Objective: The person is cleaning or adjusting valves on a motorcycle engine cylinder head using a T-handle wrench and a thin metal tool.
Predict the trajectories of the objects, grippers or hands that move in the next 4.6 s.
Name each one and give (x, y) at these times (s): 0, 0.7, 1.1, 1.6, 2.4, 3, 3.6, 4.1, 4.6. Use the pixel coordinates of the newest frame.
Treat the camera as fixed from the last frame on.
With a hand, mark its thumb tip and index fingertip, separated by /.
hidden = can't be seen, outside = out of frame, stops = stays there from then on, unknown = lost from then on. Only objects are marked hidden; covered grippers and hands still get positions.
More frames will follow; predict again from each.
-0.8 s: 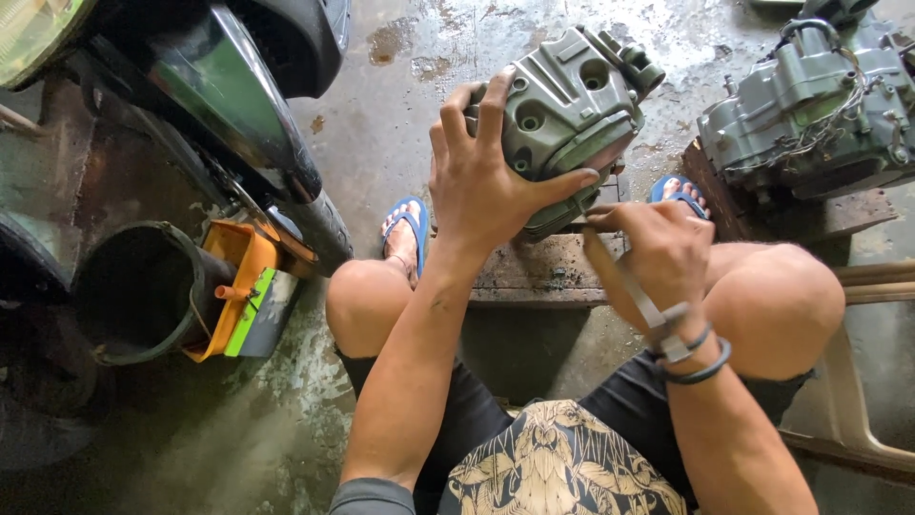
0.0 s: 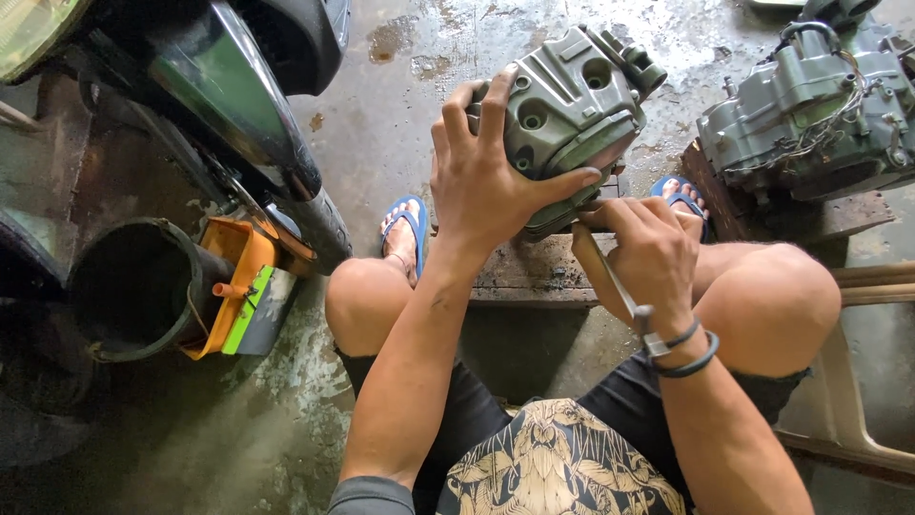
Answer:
metal T-handle wrench: (622, 290) (638, 296) (629, 293) (627, 291) (641, 287) (637, 287) (640, 297) (615, 296) (622, 293)
right hand: (578, 229)/(588, 229) (573, 240)/(581, 235) (580, 230)/(584, 225) (578, 230)/(582, 228) (584, 231)/(588, 228) (587, 231)/(592, 227) (577, 239)/(584, 237) (562, 241)/(572, 242) (577, 228)/(581, 228)

